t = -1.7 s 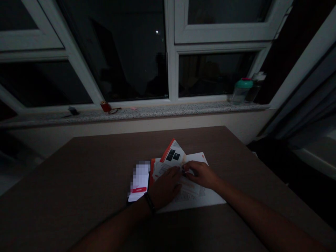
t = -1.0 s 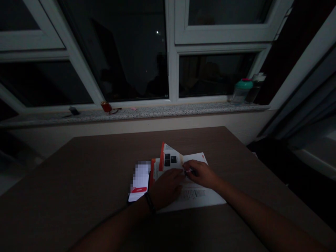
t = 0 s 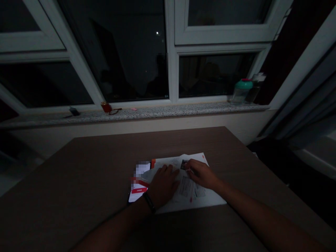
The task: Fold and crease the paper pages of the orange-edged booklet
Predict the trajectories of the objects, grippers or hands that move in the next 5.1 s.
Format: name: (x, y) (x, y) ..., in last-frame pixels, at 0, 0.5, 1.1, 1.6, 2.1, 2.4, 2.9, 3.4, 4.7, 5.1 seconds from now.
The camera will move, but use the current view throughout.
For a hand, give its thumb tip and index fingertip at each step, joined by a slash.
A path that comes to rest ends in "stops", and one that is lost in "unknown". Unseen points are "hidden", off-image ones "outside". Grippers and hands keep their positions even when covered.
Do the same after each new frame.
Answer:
loose orange-edged printed page: (169, 185) (171, 185) (174, 191) (171, 194) (171, 193) (172, 192) (175, 190) (176, 189) (180, 183) (181, 181)
left hand: (178, 182)/(180, 172) (179, 183)/(182, 172) (177, 183)/(181, 174) (176, 182)/(180, 178) (176, 183)/(181, 177) (177, 183)/(181, 175) (179, 183)/(181, 171) (180, 184)/(182, 172) (182, 188)/(186, 170) (181, 184)/(184, 172)
right hand: (190, 172)/(187, 172) (191, 170)/(189, 168) (192, 172)/(189, 170) (193, 169)/(190, 169) (193, 164)/(189, 161) (192, 164)/(189, 163) (196, 165)/(190, 159) (196, 165)/(188, 160) (190, 169)/(183, 163) (191, 175)/(181, 168)

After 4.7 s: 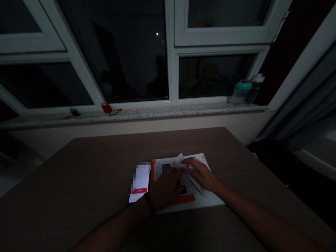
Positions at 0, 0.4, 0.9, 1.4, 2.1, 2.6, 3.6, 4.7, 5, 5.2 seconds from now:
left hand: (182, 188)/(186, 171) (181, 184)/(184, 173) (177, 183)/(184, 169) (178, 183)/(181, 171) (178, 185)/(183, 172) (178, 187)/(182, 173) stops
right hand: (190, 170)/(183, 163) (191, 176)/(181, 169) (187, 175)/(181, 163) (189, 178)/(182, 165) (190, 188)/(180, 171) (189, 189)/(180, 171) (188, 181)/(183, 173) (190, 186)/(181, 173) stops

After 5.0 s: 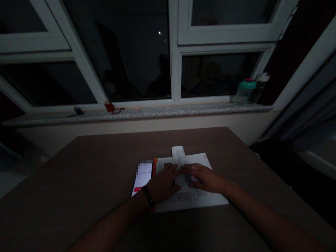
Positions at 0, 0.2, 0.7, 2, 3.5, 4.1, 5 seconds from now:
left hand: (179, 188)/(182, 172) (178, 188)/(183, 173) (179, 189)/(181, 173) (178, 194)/(182, 175) (177, 189)/(180, 178) (178, 190)/(184, 176) (179, 195)/(182, 184)
right hand: (191, 186)/(182, 172) (190, 186)/(181, 172) (190, 177)/(181, 168) (191, 172)/(184, 163) (189, 184)/(182, 172) (190, 169)/(185, 162) (189, 177)/(185, 167)

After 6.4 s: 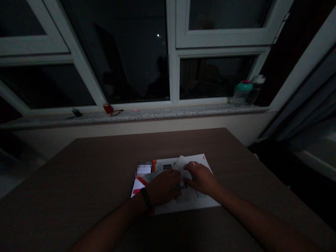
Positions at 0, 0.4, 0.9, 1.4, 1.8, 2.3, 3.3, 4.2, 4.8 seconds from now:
loose orange-edged printed page: (173, 181) (173, 181) (172, 179) (172, 177) (172, 173) (172, 172) (172, 172) (178, 180) (179, 180)
small pink craft knife: hidden hidden hidden hidden hidden hidden (197, 170) (192, 166) (188, 167)
left hand: (179, 195)/(182, 185) (179, 194)/(181, 187) (180, 192)/(182, 182) (175, 189)/(181, 184) (176, 190)/(180, 186) (177, 179)/(178, 181) (180, 184)/(182, 177) (178, 188)/(184, 175) (179, 188)/(184, 174)
right hand: (187, 179)/(185, 170) (193, 168)/(190, 164) (190, 173)/(186, 168) (195, 170)/(188, 164) (188, 190)/(182, 177) (188, 178)/(187, 174) (191, 168)/(189, 172) (191, 169)/(187, 164) (188, 172)/(186, 165)

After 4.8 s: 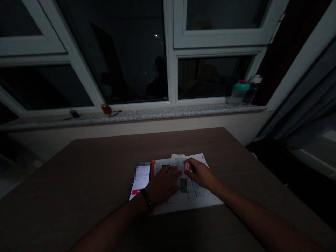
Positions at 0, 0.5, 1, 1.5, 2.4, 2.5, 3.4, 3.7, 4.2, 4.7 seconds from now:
small pink craft knife: (187, 167) (187, 169) (187, 170) (187, 173) (188, 172) (188, 172) (188, 178) (188, 174) (188, 176) (188, 179)
right hand: (187, 172)/(185, 165) (187, 174)/(185, 168) (187, 177)/(186, 171) (187, 176)/(189, 173) (188, 173)/(191, 172) (187, 175)/(191, 174) (186, 182)/(190, 178) (186, 177)/(190, 174) (186, 180)/(190, 177) (187, 183)/(190, 180)

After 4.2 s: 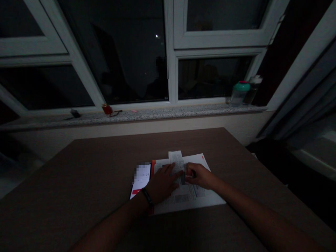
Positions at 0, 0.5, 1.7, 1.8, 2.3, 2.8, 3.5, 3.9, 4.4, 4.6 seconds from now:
small pink craft knife: (188, 176) (189, 178) (190, 179) (189, 179) (190, 178) (190, 178) (191, 185) (190, 175) stops
right hand: (187, 180)/(190, 177) (187, 183)/(190, 180) (189, 181)/(190, 182) (189, 180)/(189, 181) (189, 180)/(191, 181) (189, 180)/(190, 181) (189, 189)/(194, 189) (188, 177)/(190, 177) stops

